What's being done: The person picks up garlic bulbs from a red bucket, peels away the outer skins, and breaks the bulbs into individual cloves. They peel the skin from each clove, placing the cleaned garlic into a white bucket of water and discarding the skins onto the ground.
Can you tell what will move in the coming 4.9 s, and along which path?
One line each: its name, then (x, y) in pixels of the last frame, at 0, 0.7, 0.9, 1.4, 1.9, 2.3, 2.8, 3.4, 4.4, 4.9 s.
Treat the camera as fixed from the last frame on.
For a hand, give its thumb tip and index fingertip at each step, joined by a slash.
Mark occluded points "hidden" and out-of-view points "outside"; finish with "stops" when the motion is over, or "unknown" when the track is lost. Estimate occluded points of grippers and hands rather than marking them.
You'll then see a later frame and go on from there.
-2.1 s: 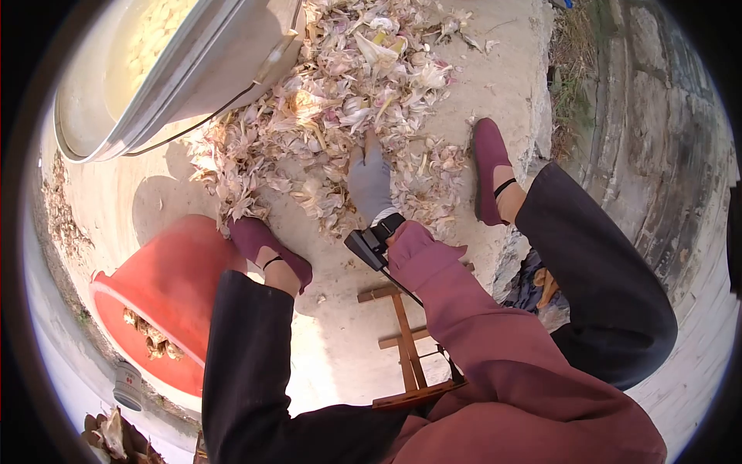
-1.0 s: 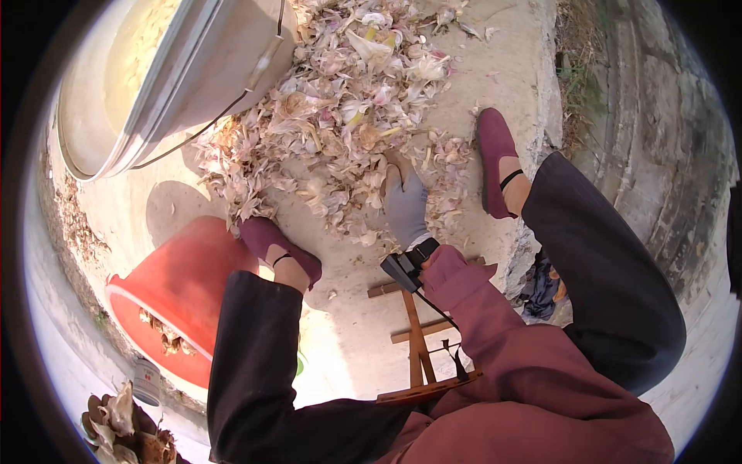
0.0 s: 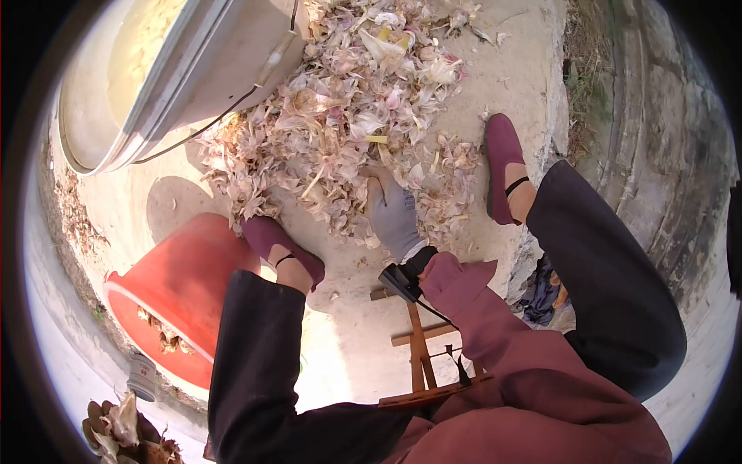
partly peeled garlic bulb with loose skin: (125, 429) (127, 423) (131, 419) (135, 417) (137, 415) (139, 415) (141, 417) (142, 410) (140, 397) (146, 406)
handful of garlic cloves: hidden hidden hidden hidden hidden hidden hidden hidden (457, 61) (429, 53)
right hand: (374, 178)/(367, 168) (464, 79)/(458, 75) (466, 39)/(463, 40) (428, 43)/(446, 42) (435, 54)/(447, 51) (441, 54)/(446, 53) (433, 66)/(443, 62) (435, 65)/(439, 59) (471, 42)/(458, 41) (425, 31)/(399, 36)

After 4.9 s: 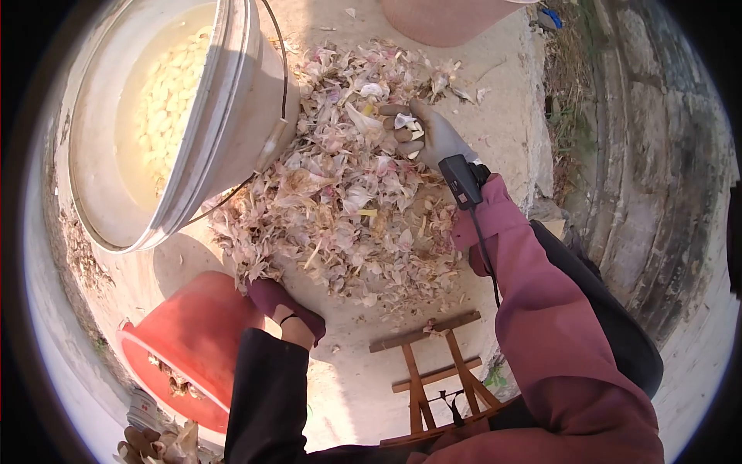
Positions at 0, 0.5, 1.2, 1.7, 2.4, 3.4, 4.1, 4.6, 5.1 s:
partly peeled garlic bulb with loose skin: (174, 445) (181, 456) outside (186, 451) (190, 441) outside outside outside outside
handful of garlic cloves: (410, 128) (361, 109) hidden hidden hidden hidden hidden hidden hidden
left hand: (169, 408)/(127, 404) (172, 425)/(131, 425) (160, 455)/(126, 462) (178, 405)/(128, 404) (189, 379)/(136, 378) outside/(161, 459) outside outside outside
right hand: (406, 106)/(383, 112) (409, 128)/(393, 128) unknown

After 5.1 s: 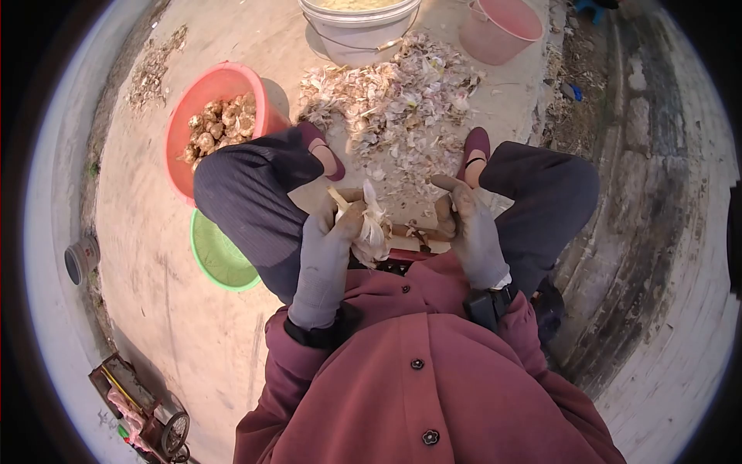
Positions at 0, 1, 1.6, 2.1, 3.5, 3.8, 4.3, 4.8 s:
partly peeled garlic bulb with loose skin: (370, 230) (422, 139) (435, 108) (426, 164) (399, 186) (391, 170) (397, 162) (405, 158)
left hand: (357, 206)/(366, 194) (412, 167)/(397, 156) (423, 115)/(402, 110) (432, 169)/(417, 162) (379, 171)/(393, 164) (365, 166)/(380, 167) (372, 164)/(385, 168) (386, 170)/(399, 172)
right hand: (461, 188)/(434, 181) (408, 151)/(414, 135) (418, 119)/(423, 90) (417, 170)/(418, 145) (397, 166)/(398, 153) (394, 203)/(404, 176) (390, 203)/(392, 183) (402, 193)/(407, 177)

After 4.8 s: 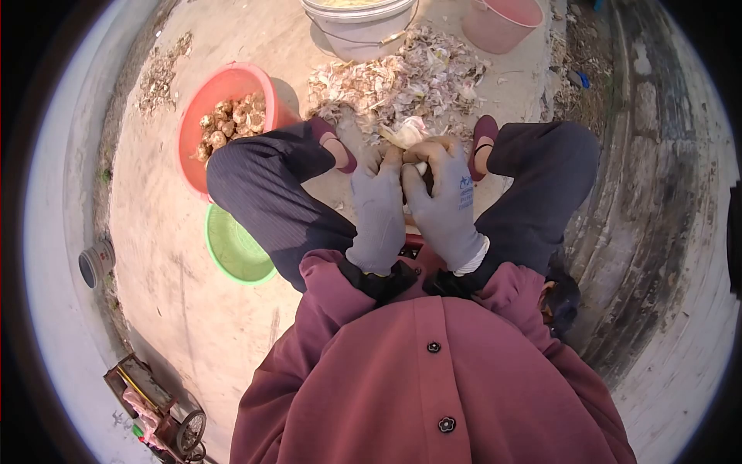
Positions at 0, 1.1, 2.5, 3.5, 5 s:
partly peeled garlic bulb with loose skin: (409, 137) (416, 169) (385, 152) hidden hidden
left hand: (392, 150)/(405, 152) (397, 159)/(410, 171) (373, 136)/(393, 125) (365, 134)/(392, 133) (242, 121)/(235, 107)
right hand: (408, 171)/(412, 154) (423, 153)/(422, 161) (456, 152)/(442, 148) (442, 133)/(426, 142) (411, 154)/(406, 161)

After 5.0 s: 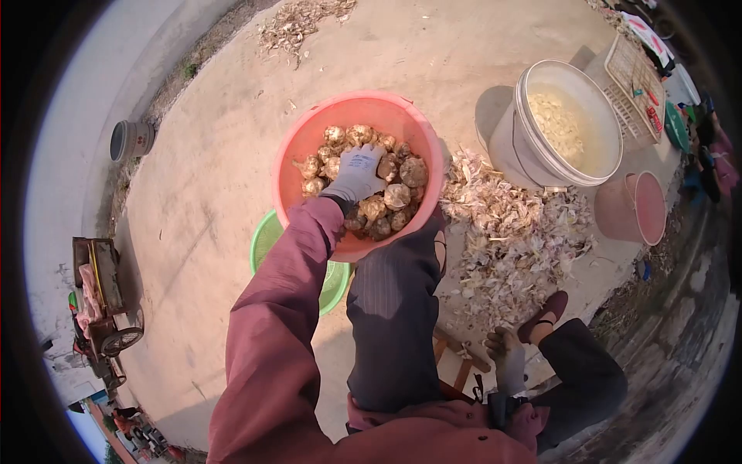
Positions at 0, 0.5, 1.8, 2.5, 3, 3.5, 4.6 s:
whole garlic bulb with brown skin: (366, 158) (545, 331) (530, 396) (534, 392) (528, 401) (530, 397) (532, 411)
left hand: (381, 179)/(381, 155) (537, 391)/(558, 288) (525, 409)/(534, 379) (533, 406)/(537, 370) (526, 414)/(535, 378) (528, 414)/(534, 382) (514, 414)/(547, 374)
right hand: (509, 333)/(499, 329) (563, 381)/(576, 333) (547, 396)/(546, 387) (561, 397)/(566, 383) (540, 409)/(547, 394) (545, 400)/(544, 390) (542, 420)/(553, 406)

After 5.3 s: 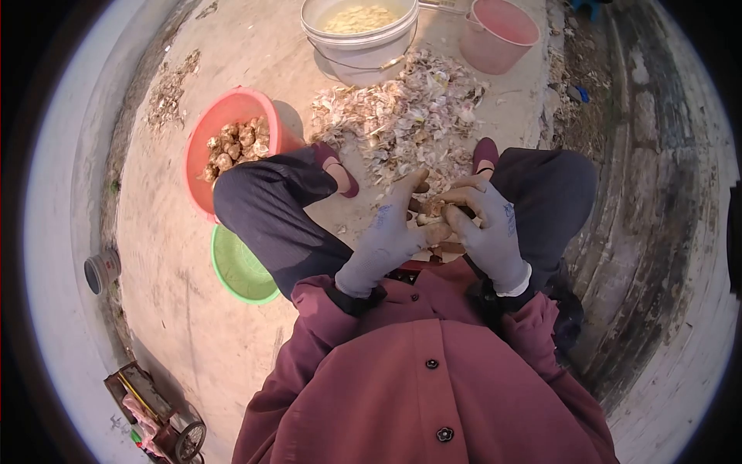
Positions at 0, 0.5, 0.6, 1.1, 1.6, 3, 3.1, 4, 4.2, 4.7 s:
whole garlic bulb with brown skin: (429, 216) (426, 212) (429, 214) (426, 216) (431, 231) (402, 196) (404, 196) (436, 190) (438, 191) (424, 213)
left hand: (443, 237)/(421, 174) (434, 234)/(419, 176) (435, 237)/(420, 176) (434, 237)/(413, 174) (442, 251)/(421, 182) (410, 221)/(391, 161) (409, 221)/(392, 159) (409, 211)/(421, 156) (421, 222)/(426, 165) (424, 234)/(425, 184)
right hand: (447, 215)/(441, 200) (450, 198)/(445, 196) (452, 195)/(447, 194) (455, 196)/(442, 187) (446, 203)/(444, 201) (448, 198)/(450, 195) (447, 203)/(453, 204) (435, 211)/(433, 177) (437, 207)/(438, 170) (444, 219)/(439, 206)

